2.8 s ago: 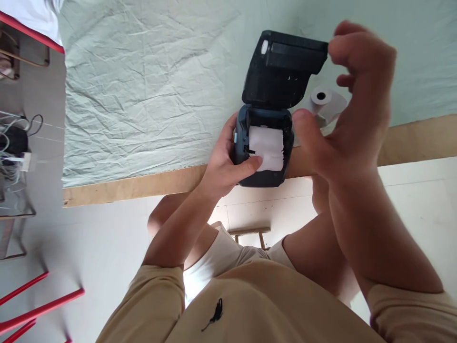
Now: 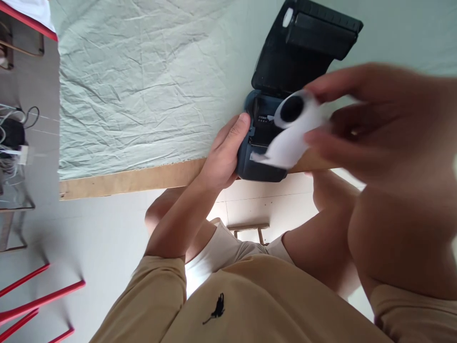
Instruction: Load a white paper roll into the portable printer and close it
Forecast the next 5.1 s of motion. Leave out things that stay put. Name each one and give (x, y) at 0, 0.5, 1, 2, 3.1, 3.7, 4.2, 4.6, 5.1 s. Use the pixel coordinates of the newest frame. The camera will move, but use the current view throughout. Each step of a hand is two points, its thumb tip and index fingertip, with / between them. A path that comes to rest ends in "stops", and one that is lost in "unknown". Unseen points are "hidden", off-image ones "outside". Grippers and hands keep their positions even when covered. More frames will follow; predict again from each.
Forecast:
white paper roll with wide core: (294, 124) (398, 82) (394, 82) (379, 81) stops
white paper roll with narrow core: (321, 93) (321, 93) (321, 93) (320, 103) (285, 116) (271, 126) (271, 138) (272, 157) (269, 155)
left hand: (233, 92)/(266, 126) (227, 98)/(259, 115) (227, 99)/(264, 119) (230, 101)/(255, 130) (257, 113)/(261, 126) (258, 115)/(262, 129) (269, 148)/(258, 105) (261, 163)/(244, 98) (255, 113)/(268, 112)
right hand: (302, 130)/(302, 95) (342, 96)/(377, 73) (310, 117)/(344, 63) (302, 121)/(317, 71) (281, 124)/(276, 110) (284, 122)/(272, 123) (312, 117)/(330, 61) (287, 140)/(298, 88) (277, 140)/(282, 92)

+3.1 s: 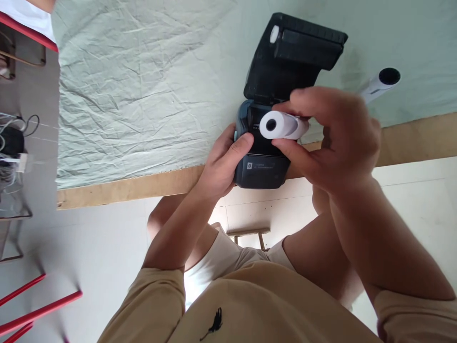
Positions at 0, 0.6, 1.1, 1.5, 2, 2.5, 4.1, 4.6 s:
white paper roll with wide core: (377, 87) (377, 87) (377, 87) (377, 87) (377, 87) (377, 87) (377, 87) (354, 94)
white paper roll with narrow core: (281, 126) (268, 134) (268, 146) (269, 164) (266, 163) (262, 162) (306, 105) (309, 103)
left hand: (253, 123)/(259, 134) (255, 125)/(260, 137) (266, 157)/(255, 114) (258, 171)/(242, 106) (251, 124)/(264, 121) (230, 113)/(242, 142) (240, 123)/(248, 118) (245, 117)/(251, 120)
right hand: (278, 133)/(271, 120) (281, 130)/(269, 132) (308, 127)/(323, 74) (284, 149)/(293, 98) (275, 148)/(278, 101) (271, 164)/(296, 97) (290, 125)/(304, 93) (330, 115)/(363, 60)

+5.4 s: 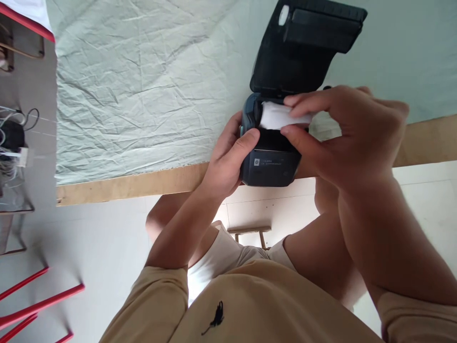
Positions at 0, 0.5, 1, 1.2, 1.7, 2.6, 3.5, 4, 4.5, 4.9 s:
white paper roll with wide core: (281, 115) (274, 125) (281, 129) (271, 131) (277, 142) (276, 167) (283, 129) (283, 134) (450, 64) (389, 84)
left hand: (258, 116)/(262, 116) (260, 112)/(268, 120) (255, 113)/(265, 122) (261, 125)/(263, 121) (269, 144)/(248, 101) (249, 101)/(267, 118) (223, 99)/(266, 117) (251, 126)/(275, 124) (247, 113)/(260, 105) (249, 110)/(261, 104)
right hand: (286, 125)/(287, 126) (289, 125)/(277, 114) (303, 123)/(291, 114) (288, 145)/(273, 155) (371, 81)/(367, 51) (300, 144)/(310, 153) (343, 89)/(365, 122) (286, 135)/(283, 131) (422, 55)/(361, 48) (331, 110)/(377, 70)

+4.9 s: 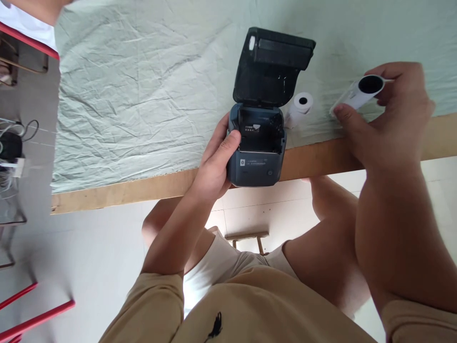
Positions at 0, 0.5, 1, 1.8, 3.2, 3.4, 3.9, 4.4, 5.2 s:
white paper roll with narrow core: (298, 109) (297, 108) (309, 104) (259, 144) (255, 162) (262, 149) (262, 136) (272, 143) (297, 115)
left hand: (233, 120)/(247, 114) (237, 118)/(249, 108) (237, 120)/(250, 111) (253, 156)/(247, 115) (214, 110)/(238, 138) (218, 111)/(251, 126) (242, 121)/(255, 133) (242, 122)/(248, 120) (233, 121)/(245, 119)
right hand: (314, 118)/(349, 83) (286, 126)/(286, 91) (292, 130)/(310, 92) (295, 123)/(285, 121) (261, 164)/(273, 100) (271, 148)/(294, 89) (295, 96)/(307, 112) (280, 146)/(270, 129) (318, 119)/(324, 85)

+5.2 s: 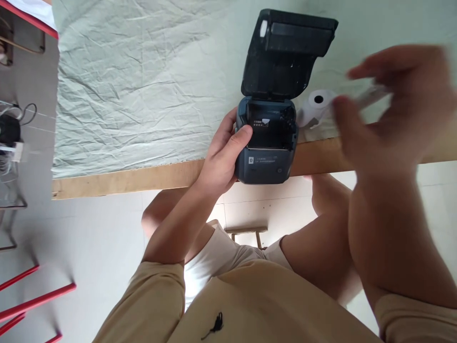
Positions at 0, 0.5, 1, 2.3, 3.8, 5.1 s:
white paper roll with wide core: (371, 95) (356, 96) (331, 102) (273, 159) (272, 130) (409, 75)
left hand: (247, 108)/(257, 108) (247, 109)/(258, 111) (249, 109)/(260, 110) (266, 140)/(258, 115) (225, 97)/(261, 127) (235, 100)/(259, 119)
right hand: (334, 111)/(345, 74) (330, 117)/(350, 70) (303, 131)/(309, 76) (279, 138)/(314, 158) (313, 97)/(334, 127) (366, 86)/(410, 61)

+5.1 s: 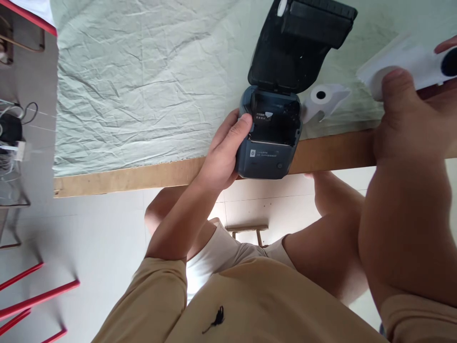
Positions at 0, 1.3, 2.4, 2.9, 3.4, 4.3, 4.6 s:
white paper roll with wide core: (414, 70) hidden (393, 77) stops
white paper roll with narrow core: (316, 102) (366, 74) (275, 153) (272, 154) (266, 153) (407, 61) (336, 86)
left hand: (236, 96)/(260, 115) (242, 102)/(262, 116) (278, 140)/(256, 98) (249, 92)/(268, 111) (218, 95)/(249, 122) (239, 97)/(260, 114) (243, 100)/(260, 115)
right hand: (369, 82)/(415, 55) (323, 102)/(356, 59) (314, 114)/(313, 64) (277, 137)/(287, 87) (276, 135)/(287, 91) (346, 67)/(336, 69) (306, 101)/(320, 88)

